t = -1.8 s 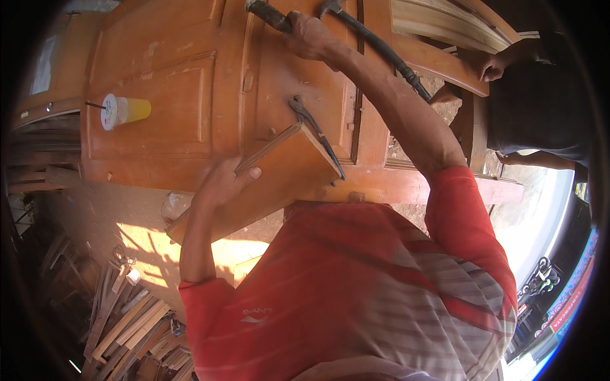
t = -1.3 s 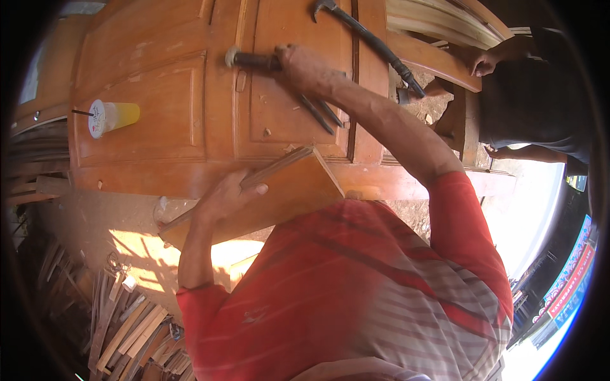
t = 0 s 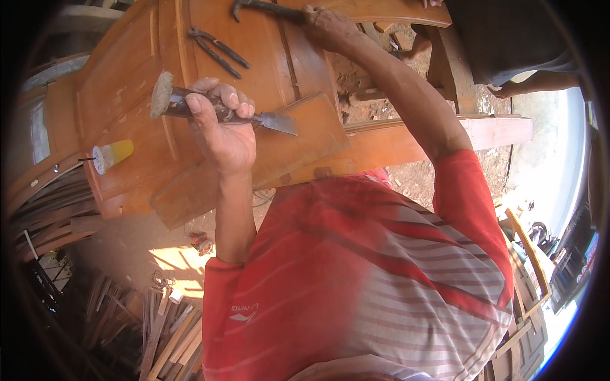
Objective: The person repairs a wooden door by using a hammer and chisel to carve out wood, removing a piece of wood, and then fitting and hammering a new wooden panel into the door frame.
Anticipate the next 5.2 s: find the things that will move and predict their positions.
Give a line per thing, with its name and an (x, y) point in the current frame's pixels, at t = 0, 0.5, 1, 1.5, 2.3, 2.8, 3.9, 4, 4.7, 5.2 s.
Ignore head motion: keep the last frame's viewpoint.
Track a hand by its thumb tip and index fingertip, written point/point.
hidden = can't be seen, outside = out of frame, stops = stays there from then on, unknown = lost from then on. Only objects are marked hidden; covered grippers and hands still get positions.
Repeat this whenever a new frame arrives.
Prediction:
wood chisel with frayed handle end: (227, 111) (298, 116) (370, 138) (356, 144) (369, 166) (367, 158) (369, 157) (371, 143) (363, 119) (359, 132)
metal claw hammer: (291, 14) (415, 76) (429, 160) (427, 184) (442, 213) (438, 231) (448, 224) (459, 265) (450, 206) (440, 205)
left hand: (180, 107)/(212, 84) (239, 103)/(283, 83) (293, 103)/(379, 95) (292, 94)/(373, 117) (331, 126)/(381, 136) (328, 121)/(380, 129) (386, 157)/(372, 144) (388, 150)/(374, 138) (371, 109)/(369, 104) (372, 132)/(370, 119)
right hand: (308, 22)/(312, 12) (395, 109)/(399, 107) (402, 172)/(400, 173) (398, 193)/(397, 193) (406, 217)/(414, 210) (403, 245)/(421, 241) (417, 244)/(431, 242) (429, 255)/(442, 250) (419, 217)/(429, 216) (408, 220)/(422, 215)

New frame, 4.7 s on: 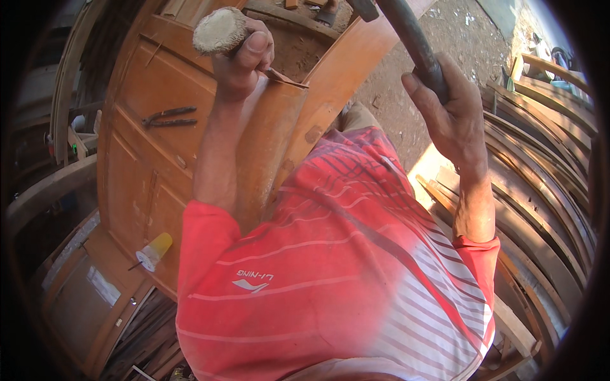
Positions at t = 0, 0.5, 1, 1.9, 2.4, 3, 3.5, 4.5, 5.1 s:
wood chisel with frayed handle end: (235, 46) (245, 55) (246, 52) (234, 57) (236, 63) (244, 73) (196, 28) (231, 88) (328, 114)
metal claw hammer: (408, 33) (373, 29) (315, 52) (370, 20) (361, 25) (311, 48) (368, 54) (362, 65) (359, 47)
left hand: (256, 39)/(264, 41) (278, 52)/(280, 50) (274, 46)/(276, 48) (260, 55)/(263, 55) (263, 63)/(272, 56) (276, 64)/(271, 65) (216, 7)/(223, 12) (248, 84)/(234, 73) (345, 112)/(331, 94)
right hand: (405, 82)/(419, 75) (384, 86)/(398, 71) (380, 81)/(389, 59) (390, 66)/(406, 57) (383, 72)/(397, 60) (376, 100)/(386, 80) (377, 97)/(388, 96) (374, 87)/(374, 76) (366, 106)/(341, 64)

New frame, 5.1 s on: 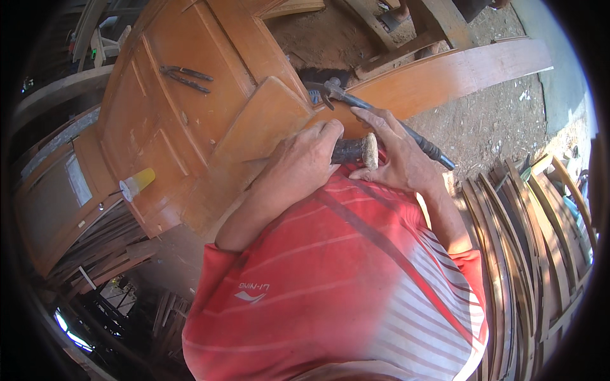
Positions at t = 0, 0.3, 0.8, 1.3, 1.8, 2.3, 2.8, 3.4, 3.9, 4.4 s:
wood chisel with frayed handle end: (322, 154) (360, 108) (403, 79) (407, 104) (420, 119) (320, 149) (216, 32) (248, 34) (248, 35) (249, 50)
metal claw hammer: (386, 120) (386, 120) (386, 120) (386, 120) (386, 120) (386, 120) (379, 109) (398, 95) (406, 65) (315, 43)
short varnished wooden panel: (246, 150) (239, 154) (236, 138) (204, 123) (237, 131) (232, 139) stops
left hand: (338, 158)/(334, 137) (309, 155)/(276, 109) (239, 155)/(225, 110) (185, 108)/(187, 106) (217, 104)/(224, 111) (310, 149)/(305, 109) (239, 29)/(240, 27) (272, 36)/(270, 39) (276, 41)/(270, 42) (283, 52)/(271, 56)
right hand: (361, 159)/(359, 111) (397, 111)/(397, 82) (485, 90)/(459, 55) (476, 120)/(465, 88) (487, 147)/(481, 113) (313, 179)/(339, 115) (391, 135)/(399, 128) (385, 128)/(394, 132) (365, 94)/(382, 85) (362, 108)/(362, 77)

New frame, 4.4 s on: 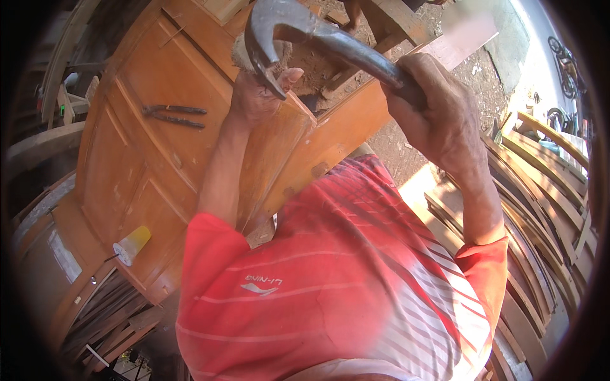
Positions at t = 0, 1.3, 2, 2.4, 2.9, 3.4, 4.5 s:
wood chisel with frayed handle end: (259, 67) (219, 48) (238, 173) (251, 184) (260, 179) (262, 171) (277, 150)
metal claw hammer: (343, 48) (386, 43) (357, 128) (356, 131) (356, 133) (360, 125) (364, 122)
short varnished wooden panel: (265, 157) (265, 157) (253, 160) (247, 167) (251, 166) (255, 160) (251, 153)
left hand: (296, 65)/(282, 71) (253, 41)/(248, 41) (250, 177)/(234, 157) (261, 192)/(238, 158) (271, 185)/(243, 158) (275, 176)/(250, 152) (287, 156)/(271, 123)
right hand: (396, 96)/(397, 69) (396, 83)/(399, 66) (376, 149)/(376, 138) (378, 151)/(377, 139) (377, 152)/(377, 140) (378, 145)/(380, 138) (381, 143)/(385, 138)

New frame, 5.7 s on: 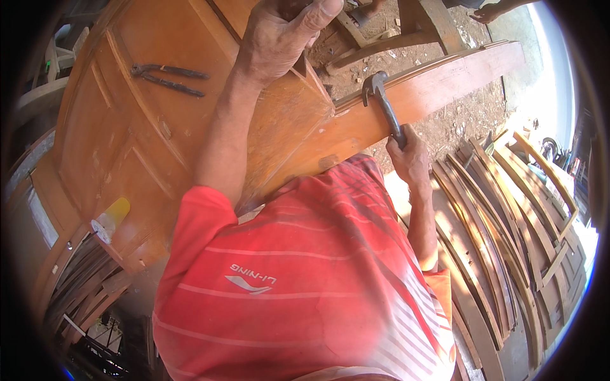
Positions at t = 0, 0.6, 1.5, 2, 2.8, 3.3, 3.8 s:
wood chisel with frayed handle end: (294, 11) (306, 26) (296, 34) (304, 27) (300, 42) (299, 53) (156, 80)
metal claw hammer: (389, 112) (515, 98) (399, 49) (472, 72) (512, 107) (412, 59) (321, 74)
short varnished wooden panel: (274, 133) (274, 133) (274, 133) (274, 133) (274, 133) (274, 133) (265, 149)
left hand: (341, 5)/(320, 18) (350, 43)/(329, 45) (337, 46)/(319, 48) (347, 41)/(319, 48) (342, 54)/(321, 61) (341, 66)/(321, 62) (190, 54)/(186, 52)
right hand: (392, 140)/(398, 140) (470, 99)/(470, 99) (434, 109)/(453, 97) (461, 97)/(473, 83) (481, 99)/(500, 79) (436, 122)/(449, 100) (316, 113)/(338, 102)

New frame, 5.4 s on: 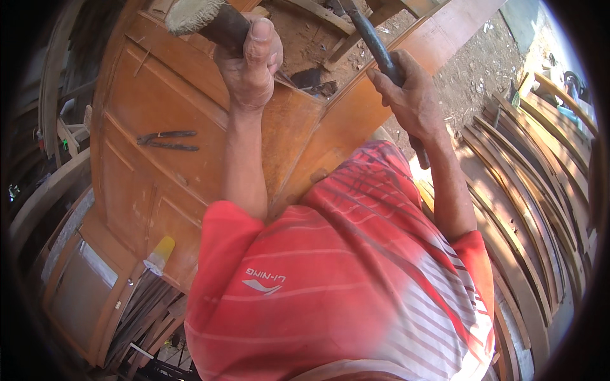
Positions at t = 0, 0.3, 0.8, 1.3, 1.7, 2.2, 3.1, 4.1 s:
wood chisel with frayed handle end: (234, 33) (274, 25) (295, 30) (305, 36) (258, 29) (260, 34) (266, 44) (277, 65)
metal claw hammer: (379, 52) (400, 54) (492, 41) (566, 63) (462, 49) (491, 31) outside hidden
left hand: (262, 24)/(269, 28) (308, 19)/(299, 27) (333, 33)/(315, 45) (339, 40)/(330, 32) (308, 26)/(288, 24) (303, 28)/(284, 28) (310, 39)/(294, 49) (310, 58)/(295, 61)
right hand: (370, 73)/(383, 72) (393, 75)/(406, 78) (469, 26)/(489, 27) (511, 39)/(522, 34) (443, 58)/(454, 52) (451, 22)/(473, 21) (440, 36)/(457, 30) (500, 44)/(509, 41)

